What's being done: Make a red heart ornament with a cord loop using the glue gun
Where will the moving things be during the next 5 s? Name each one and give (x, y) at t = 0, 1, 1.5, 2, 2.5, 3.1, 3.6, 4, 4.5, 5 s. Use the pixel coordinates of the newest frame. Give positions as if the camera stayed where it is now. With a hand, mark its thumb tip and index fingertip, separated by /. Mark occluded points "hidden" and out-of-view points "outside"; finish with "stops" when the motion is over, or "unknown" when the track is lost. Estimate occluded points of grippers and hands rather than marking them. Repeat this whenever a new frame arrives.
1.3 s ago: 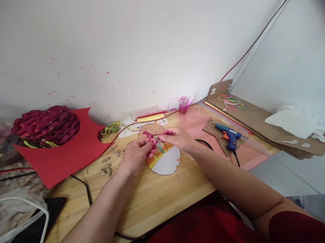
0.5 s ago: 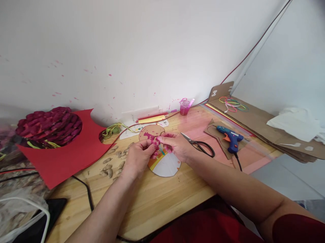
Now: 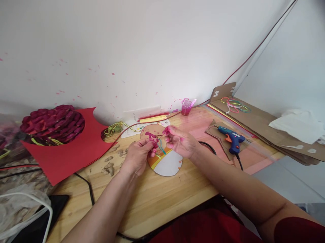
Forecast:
left hand: (161, 139)/(157, 144) (161, 140)/(157, 141) (160, 139)/(157, 141) (160, 138)/(156, 142) (160, 139)/(157, 142) (159, 141)/(157, 144) (156, 143)/(158, 143) (156, 143)/(157, 144) (156, 144)/(157, 145) (158, 145)/(160, 147)
right hand: (167, 129)/(167, 131) (160, 135)/(161, 136) (161, 136)/(163, 138) (160, 134)/(162, 136) (161, 134)/(162, 136) (160, 137)/(163, 137) (158, 140)/(161, 142) (158, 141)/(161, 143) (160, 143)/(158, 138) (163, 146)/(156, 136)

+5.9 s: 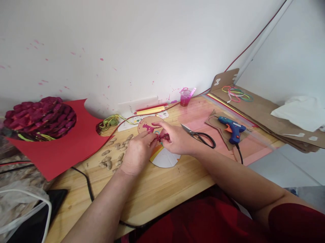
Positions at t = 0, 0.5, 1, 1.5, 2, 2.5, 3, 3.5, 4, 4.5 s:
pink peanut string with green cord and wire: (157, 137) (155, 137) (152, 137) (152, 137) (153, 138) (153, 138) (154, 138) (157, 138) (156, 138) (151, 136)
left hand: (157, 138)/(159, 141) (157, 138)/(155, 142) (158, 134)/(155, 137) (158, 134)/(156, 135) (157, 138)/(157, 135) (160, 136)/(157, 136) (160, 136)/(158, 135) (163, 137)/(161, 136) (163, 135)/(158, 136) (155, 129)/(150, 131)
right hand: (163, 140)/(152, 125) (163, 137)/(154, 126) (159, 134)/(156, 132) (159, 134)/(156, 132) (160, 133)/(155, 133) (158, 132)/(159, 132) (159, 132)/(159, 132) (156, 128)/(159, 129) (158, 123)/(160, 126) (155, 132)/(158, 135)

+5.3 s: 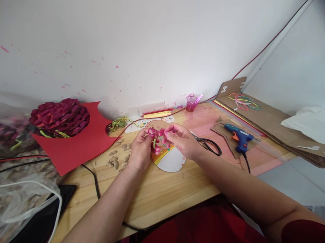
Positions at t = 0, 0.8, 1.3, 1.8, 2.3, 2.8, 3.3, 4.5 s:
pink peanut string with green cord and wire: (156, 137) (158, 141) (156, 138) (161, 142) (158, 139) stops
left hand: (159, 130)/(153, 134) (165, 136)/(158, 138) (164, 134)/(158, 137) (168, 143)/(164, 140) (164, 139)/(158, 135) (163, 139)/(157, 136) (164, 141)/(156, 138) (165, 136)/(161, 135)
right hand: (164, 135)/(166, 135) (159, 142)/(163, 142) (164, 133)/(166, 134) (163, 132)/(164, 134) (163, 139)/(163, 141) (161, 143)/(162, 146) (163, 139)/(162, 138) (163, 139)/(160, 138)

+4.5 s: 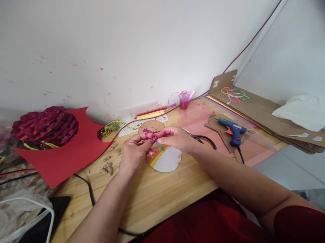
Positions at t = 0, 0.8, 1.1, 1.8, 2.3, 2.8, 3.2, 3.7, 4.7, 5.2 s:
pink peanut string with green cord and wire: (151, 140) (151, 140) (146, 140) (151, 144) (152, 143) (156, 147) (153, 145) (152, 142) (158, 142) (159, 150)
left hand: (157, 137)/(154, 136) (155, 136)/(154, 135) (146, 131)/(144, 136) (154, 133)/(152, 137) (153, 133)/(155, 138) (161, 144)/(158, 145) (158, 137)/(154, 137) (156, 133)/(153, 134) (160, 142)/(161, 149) (162, 146)/(161, 152)
right hand: (156, 141)/(154, 139) (156, 136)/(157, 138) (155, 146)/(156, 147) (155, 144)/(159, 145) (158, 135)/(159, 136) (163, 127)/(166, 128) (154, 142)/(151, 141) (153, 140)/(156, 140) (159, 130)/(165, 132) (165, 123)/(170, 124)

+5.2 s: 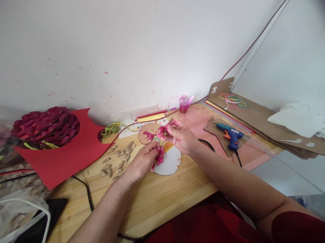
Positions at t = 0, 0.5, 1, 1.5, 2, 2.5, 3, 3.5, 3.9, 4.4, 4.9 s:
pink peanut string with green cord and wire: (159, 152) (157, 148) (159, 143) (160, 143) (160, 143) (161, 144) (162, 145) (158, 150) (159, 149) stops
left hand: (162, 148)/(161, 155) (162, 144)/(161, 138) (162, 143)/(163, 139) (160, 145)/(164, 145) (158, 145)/(160, 151) (160, 148)/(162, 153) (158, 148)/(161, 152) (164, 147)/(163, 153) (165, 148)/(163, 151) (164, 142)/(163, 147) (163, 142)/(164, 146)
right hand: (166, 126)/(170, 127) (158, 138)/(163, 139) (160, 133)/(165, 135) (159, 134)/(164, 136) (160, 133)/(164, 135) (161, 131)/(166, 134) (167, 125)/(170, 127) (156, 141)/(159, 142) (158, 137)/(161, 139) (160, 133)/(165, 135) (161, 131)/(166, 133)

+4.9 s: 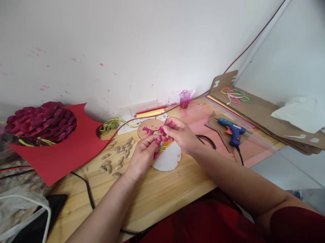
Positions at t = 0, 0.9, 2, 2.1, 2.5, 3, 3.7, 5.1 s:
pink peanut string with green cord and wire: (158, 143) (159, 142) (159, 140) (159, 140) (159, 146) (151, 139) (147, 134) (152, 136)
left hand: (163, 138)/(164, 143) (161, 140)/(161, 145) (162, 138)/(164, 139) (163, 139)/(163, 139) (166, 142)/(164, 145) (154, 135)/(154, 137) (149, 130)/(149, 130) (152, 132)/(151, 134)
right hand: (161, 126)/(166, 129) (165, 123)/(168, 124) (160, 128)/(163, 130) (160, 128)/(163, 130) (161, 126)/(165, 128) (163, 122)/(163, 124) (154, 140)/(158, 140) (160, 131)/(162, 131)

